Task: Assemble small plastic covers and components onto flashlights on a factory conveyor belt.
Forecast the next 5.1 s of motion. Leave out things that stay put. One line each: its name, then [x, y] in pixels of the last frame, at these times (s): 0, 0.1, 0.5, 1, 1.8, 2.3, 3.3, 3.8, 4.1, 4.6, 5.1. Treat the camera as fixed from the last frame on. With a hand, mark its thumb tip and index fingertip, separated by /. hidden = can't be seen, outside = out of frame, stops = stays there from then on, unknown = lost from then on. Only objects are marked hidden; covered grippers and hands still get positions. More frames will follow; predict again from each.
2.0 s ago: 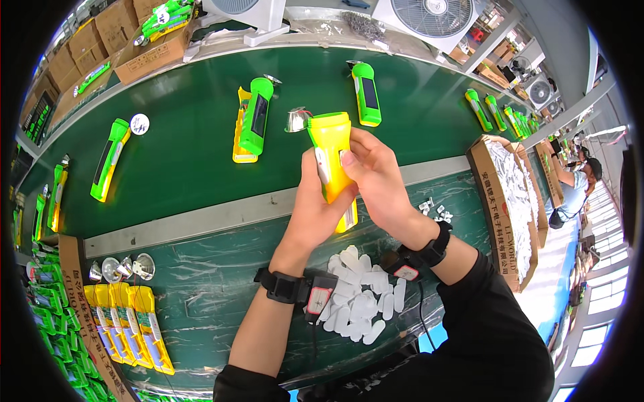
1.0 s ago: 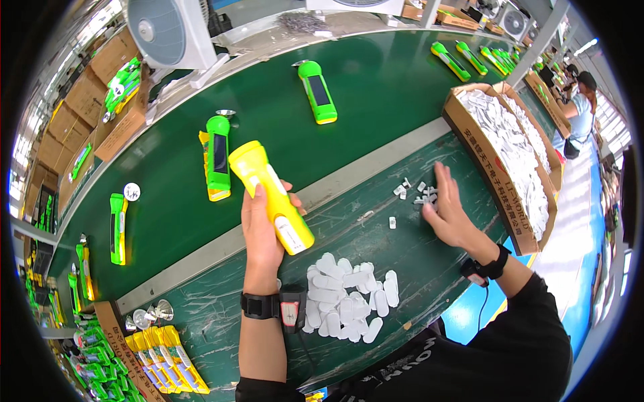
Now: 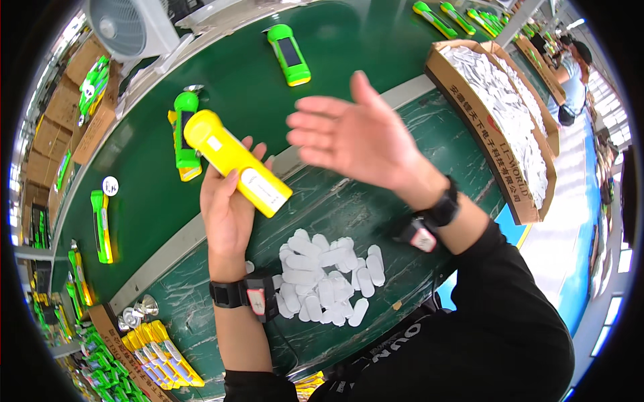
green and yellow flashlight: [236, 163] [243, 158] [261, 139] [263, 78] [270, 66] stops
green and yellow flashlight: [185, 137] [185, 137] [185, 137] [185, 137] [199, 111] [153, 146] [171, 146] [199, 160] [230, 183] [234, 189] [207, 167]
small white switch button: [214, 143] [218, 135] [230, 128] hidden hidden hidden hidden hidden hidden hidden hidden
left hand: [233, 168]/[233, 140] [221, 166]/[228, 139] [222, 165]/[233, 137] [267, 87]/[241, 73] [213, 132]/[190, 104] [160, 169]/[139, 140] [181, 147]/[156, 155] [189, 163]/[209, 143] [210, 191]/[250, 164] [214, 199]/[255, 173] [195, 168]/[205, 158]
right hand: [362, 73]/[301, 106] [361, 81]/[285, 116] [394, 118]/[282, 167] [381, 104]/[281, 132] [353, 109]/[287, 121] [348, 120]/[293, 121] [361, 116]/[306, 119] [350, 122]/[301, 126] [323, 117]/[280, 119] [257, 88]/[246, 93] [219, 151]/[240, 115]

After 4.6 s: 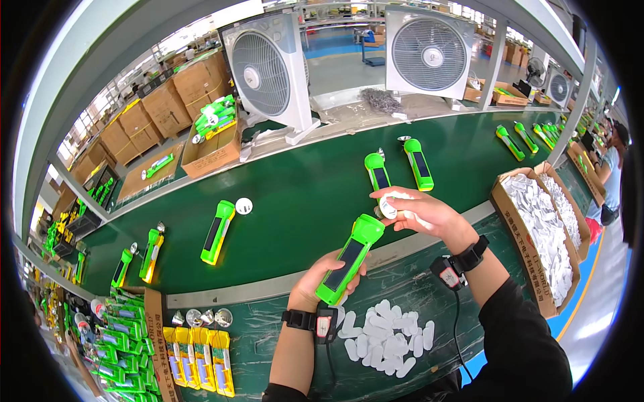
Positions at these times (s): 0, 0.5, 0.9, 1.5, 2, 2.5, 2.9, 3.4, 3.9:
green and yellow flashlight: [350, 259] [338, 240] [334, 234] [335, 237] [343, 239] [342, 244] [345, 242] [308, 247] [302, 254]
white oval plastic cover: hidden hidden hidden hidden hidden hidden hidden [379, 251] [352, 247]
left hand: [340, 261]/[366, 253] [319, 234]/[325, 230] [305, 230]/[321, 220] [303, 231]/[320, 220] [307, 230]/[322, 220] [318, 234]/[320, 224] [321, 232]/[323, 224] [335, 233]/[332, 225] [340, 234]/[336, 227]
right hand: [389, 199]/[375, 197] [345, 230]/[360, 209] [327, 251]/[336, 231] [333, 249]/[335, 237] [336, 245]/[335, 236] [354, 301]/[357, 274] [369, 339]/[362, 320] [374, 255]/[358, 260] [355, 245]/[350, 229]

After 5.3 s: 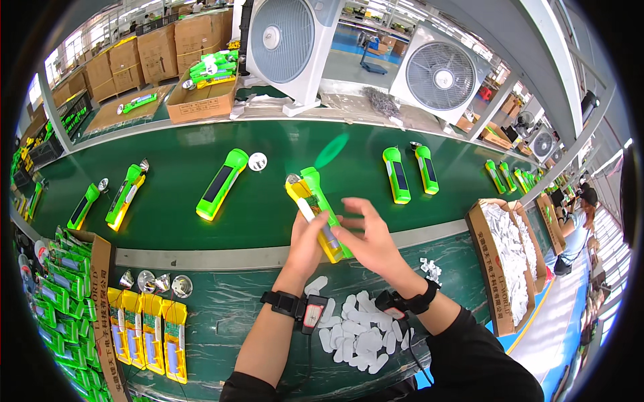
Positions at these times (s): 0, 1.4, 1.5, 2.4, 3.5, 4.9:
green and yellow flashlight: [322, 215] [331, 231] [339, 240] [319, 236] [320, 230] [305, 235]
small white switch button: hidden hidden hidden [418, 265] [329, 212] hidden
left hand: [326, 214]/[325, 205] [332, 217]/[341, 212] [347, 231]/[354, 228] [332, 226]/[338, 219] [328, 221]/[328, 207] [298, 214]/[305, 210]
right hand: [339, 225]/[351, 200] [356, 198]/[347, 206] [356, 196]/[343, 218] [414, 278]/[419, 264] [334, 211]/[335, 210] [322, 219]/[335, 189]

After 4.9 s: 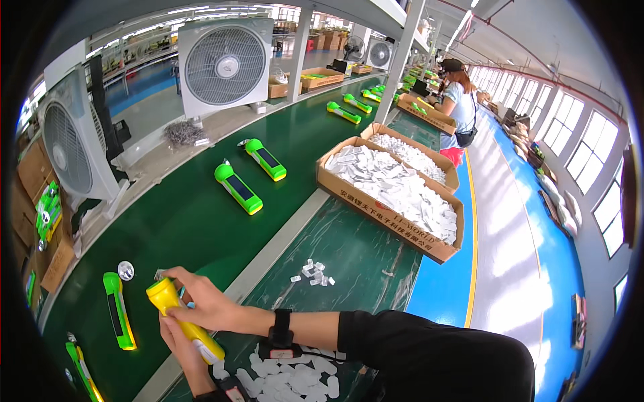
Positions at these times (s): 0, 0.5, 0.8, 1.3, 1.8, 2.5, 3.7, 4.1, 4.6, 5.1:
green and yellow flashlight: [185, 322] [181, 320] [155, 295] [183, 319] [183, 319] [191, 301] [197, 213] stops
green and yellow flashlight: [120, 311] [120, 311] [120, 311] [120, 311] [120, 311] [120, 311] hidden [142, 299] [155, 306] [167, 312]
left hand: [161, 314]/[168, 301] [154, 311]/[169, 300] [152, 311]/[167, 300] [155, 310]/[170, 298] [154, 308]/[168, 298] [190, 315]/[174, 289] [141, 242]/[110, 237] [149, 280]/[146, 278] [136, 289]/[148, 272] [160, 304]/[156, 294]
right hand: [174, 311]/[165, 274] [211, 230]/[187, 248] [479, 264]/[262, 377] [515, 271]/[459, 361] [529, 250]/[504, 321] [541, 199]/[551, 237] [455, 142]/[458, 162] [452, 152]/[445, 166] [173, 265]/[180, 263] [192, 333]/[177, 298]

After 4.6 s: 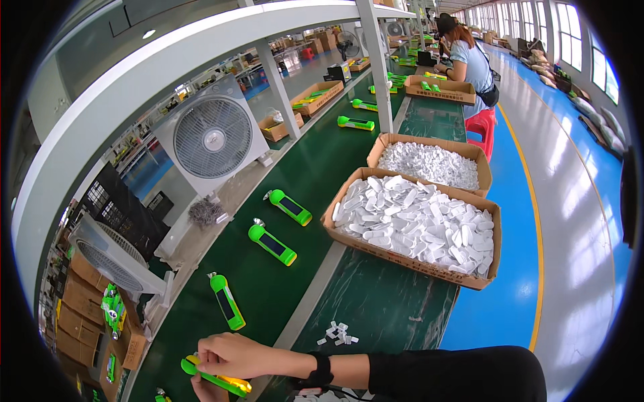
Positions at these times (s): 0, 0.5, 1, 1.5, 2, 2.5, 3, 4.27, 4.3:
green and yellow flashlight: [215, 376] [223, 376] [216, 373] [215, 377] [212, 376] [224, 378] [232, 373] [217, 374] [218, 374]
white oval plastic cover: hidden hidden hidden hidden hidden hidden [350, 374] [211, 373] [212, 373]
left hand: [195, 371]/[203, 356] [220, 374]/[216, 365] [213, 375]/[213, 362] [209, 376]/[210, 362] [203, 376]/[204, 363] [197, 378]/[200, 372] [201, 375]/[203, 369] [230, 365]/[209, 360] [231, 363]/[209, 360]
right hand: [203, 368]/[210, 362] [245, 392]/[230, 369] [241, 375]/[233, 364] [238, 380]/[234, 371] [264, 389]/[253, 382] [378, 392]/[366, 394] [356, 373]/[337, 368] [210, 373]/[210, 369] [210, 372]/[210, 368]

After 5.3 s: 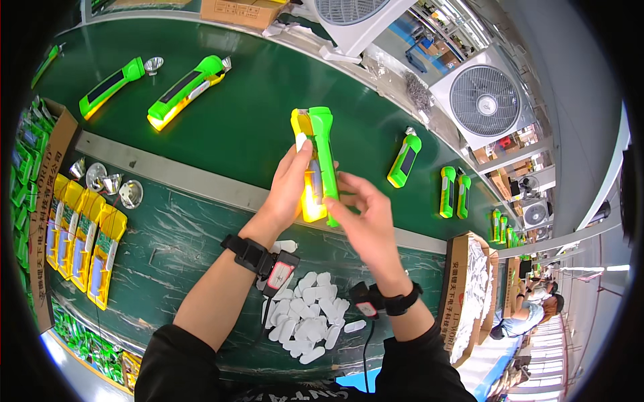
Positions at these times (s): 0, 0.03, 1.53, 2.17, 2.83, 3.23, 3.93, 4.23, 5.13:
green and yellow flashlight: [317, 166] [317, 166] [307, 182] [298, 175] [303, 179] [314, 187] [329, 190] [305, 183] [302, 180]
small white switch button: hidden hidden hidden hidden hidden [394, 213] [343, 181] hidden hidden
left hand: [306, 141]/[323, 145] [304, 141]/[322, 146] [307, 153]/[330, 166] [297, 157]/[306, 167] [305, 163]/[311, 167] [323, 190]/[326, 174] [341, 199]/[340, 172] [306, 169]/[310, 153] [299, 147]/[317, 169]
right hand: [329, 201]/[339, 174] [325, 203]/[334, 176] [379, 199]/[383, 199] [380, 298]/[387, 290] [390, 288]/[392, 286] [396, 217]/[395, 212] [344, 183]/[341, 179] [313, 171]/[330, 151] [392, 181]/[365, 166]

